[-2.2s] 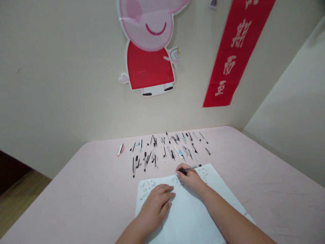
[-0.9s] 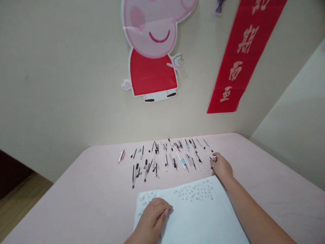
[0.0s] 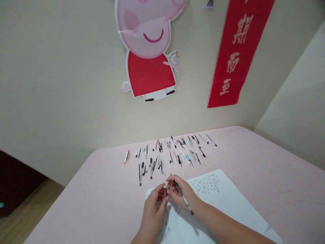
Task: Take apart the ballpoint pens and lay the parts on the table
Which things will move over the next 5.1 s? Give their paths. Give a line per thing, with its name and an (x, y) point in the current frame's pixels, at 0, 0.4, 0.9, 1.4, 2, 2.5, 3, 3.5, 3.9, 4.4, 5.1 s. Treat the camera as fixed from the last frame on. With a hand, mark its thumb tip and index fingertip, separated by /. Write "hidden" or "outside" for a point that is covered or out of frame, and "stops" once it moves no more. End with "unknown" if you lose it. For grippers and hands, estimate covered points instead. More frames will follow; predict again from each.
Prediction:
clear pen with black grip: (184, 199) (187, 190) (186, 189) (185, 186) (184, 189) (185, 186) (186, 187) (182, 186) (180, 184) (212, 142) (216, 138)
clear pen cap with black clip: (166, 188) (164, 191) (165, 194) (167, 196) (167, 198) (169, 196) (169, 193) (166, 190) (163, 182) (203, 136) (210, 134)
left hand: (166, 197)/(166, 186) (165, 195)/(166, 193) (166, 197)/(170, 192) (170, 199)/(174, 194) (169, 199)/(174, 196) (171, 198)/(175, 196) (170, 194)/(173, 196) (167, 190)/(167, 191) (163, 187)/(159, 178) (165, 189)/(164, 184) (164, 193)/(164, 187)
right hand: (168, 192)/(166, 183) (178, 182)/(166, 179) (177, 181)/(164, 184) (177, 179)/(163, 185) (175, 184)/(162, 187) (177, 181)/(164, 185) (176, 183)/(172, 183) (182, 175)/(180, 180) (185, 169)/(183, 172) (214, 143)/(213, 141) (219, 142)/(219, 142)

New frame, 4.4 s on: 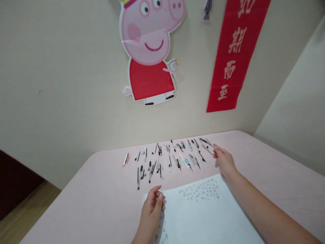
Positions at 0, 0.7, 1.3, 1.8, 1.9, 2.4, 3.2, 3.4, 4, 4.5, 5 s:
clear pen cap with black clip: (202, 140) (209, 138) stops
clear pen barrel: (203, 144) (203, 144) (203, 144) (203, 144) (203, 144) (200, 140) (208, 155) (187, 158) (164, 198) (165, 203) (160, 208)
left hand: (163, 193)/(162, 188) (162, 197)/(162, 191) (161, 198)/(161, 191) (161, 199)/(162, 193) (161, 199)/(162, 193) (162, 199)/(162, 193) (163, 199)/(163, 193) (162, 198)/(163, 193) (167, 201)/(168, 195) (160, 194)/(163, 198) (156, 191)/(158, 200)
right hand: (213, 147)/(212, 145) (218, 147)/(218, 147) (218, 147)/(220, 149) (211, 146)/(211, 145) (207, 145)/(208, 143) (205, 144)/(204, 144) (209, 154)/(208, 156) (188, 163)/(190, 167) (169, 207)/(171, 207) (197, 161)/(194, 160) (209, 158)/(209, 157)

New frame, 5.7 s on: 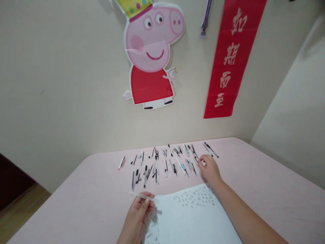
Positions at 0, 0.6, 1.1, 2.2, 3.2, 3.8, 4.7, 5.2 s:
clear pen barrel: (144, 197) (137, 194) (141, 195) (151, 202) (148, 198) stops
thin black ink refill: (198, 157) (165, 196) (166, 197) (152, 202) (148, 198) stops
small black pen end plug: (214, 169) (214, 169) (214, 169) (214, 169) hidden hidden hidden (167, 193)
left hand: (152, 198)/(150, 195) (141, 194)/(142, 193) (144, 195)/(144, 194) (158, 204)/(157, 201) (151, 200)/(150, 198) stops
right hand: (200, 161)/(199, 162) (179, 199)/(179, 200) (178, 200)/(179, 201) (167, 207)/(170, 201) (201, 165)/(200, 165) (214, 168)/(214, 168) (191, 174)/(190, 174) (168, 199)/(167, 194)

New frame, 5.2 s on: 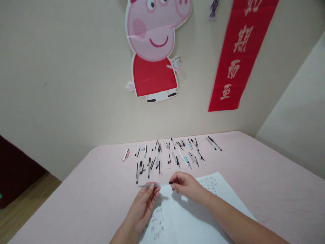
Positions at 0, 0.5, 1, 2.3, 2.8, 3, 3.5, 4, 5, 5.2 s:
left hand: (153, 187)/(153, 186) (154, 187)/(154, 185) (154, 187)/(154, 185) (157, 187)/(156, 185) stops
right hand: (171, 188)/(170, 184) (169, 189)/(170, 185) (169, 182)/(168, 183) (167, 186)/(170, 184) (166, 186)/(169, 185) (166, 186)/(169, 186) (167, 185)/(169, 187) (170, 180)/(171, 190) (170, 181)/(173, 192) (169, 186)/(171, 187)

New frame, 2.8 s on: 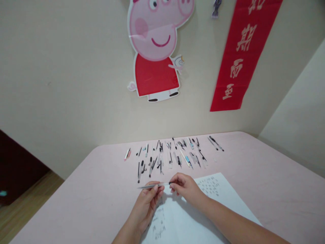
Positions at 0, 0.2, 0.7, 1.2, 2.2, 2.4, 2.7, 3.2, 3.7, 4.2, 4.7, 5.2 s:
small black pen end plug: (170, 183) (170, 183) (170, 184) (170, 184) (171, 185) (170, 184) (170, 185) (170, 185) (170, 185) (170, 186) (171, 187) (169, 195)
left hand: (159, 187)/(158, 184) (159, 186)/(158, 184) (160, 187)/(158, 184) (161, 186)/(159, 184) (161, 187)/(160, 185) (161, 187)/(159, 184) (161, 187)/(159, 185) (161, 187)/(159, 185) (161, 187)/(159, 185) (162, 188)/(159, 185) (162, 188)/(161, 186) (160, 186)/(163, 189)
right hand: (168, 185)/(171, 185) (168, 186)/(170, 185) (169, 185)/(171, 187) (172, 179)/(173, 190) (172, 181)/(175, 192) (170, 186)/(172, 187) (172, 182)/(174, 190) (171, 184)/(172, 189) (171, 186)/(172, 188) (171, 185)/(173, 191) (171, 184)/(176, 195) (172, 183)/(176, 194)

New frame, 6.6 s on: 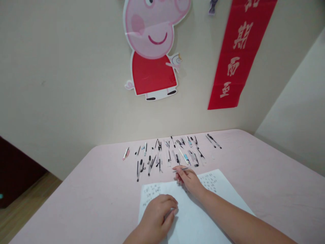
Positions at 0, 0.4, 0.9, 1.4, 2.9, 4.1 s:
clear pen barrel: (183, 169) (182, 169) (190, 176) (190, 180) stops
thin black ink refill: (183, 169) (182, 169) (190, 177) (190, 181) stops
small black pen end plug: (185, 198) (193, 184) (201, 169) (198, 173) (197, 176) (195, 175)
left hand: (175, 211)/(182, 211) (178, 220)/(186, 206) (179, 222)/(186, 205) stops
right hand: (177, 168)/(172, 172) (176, 168)/(174, 172) (178, 182)/(180, 183) (182, 187)/(183, 189) stops

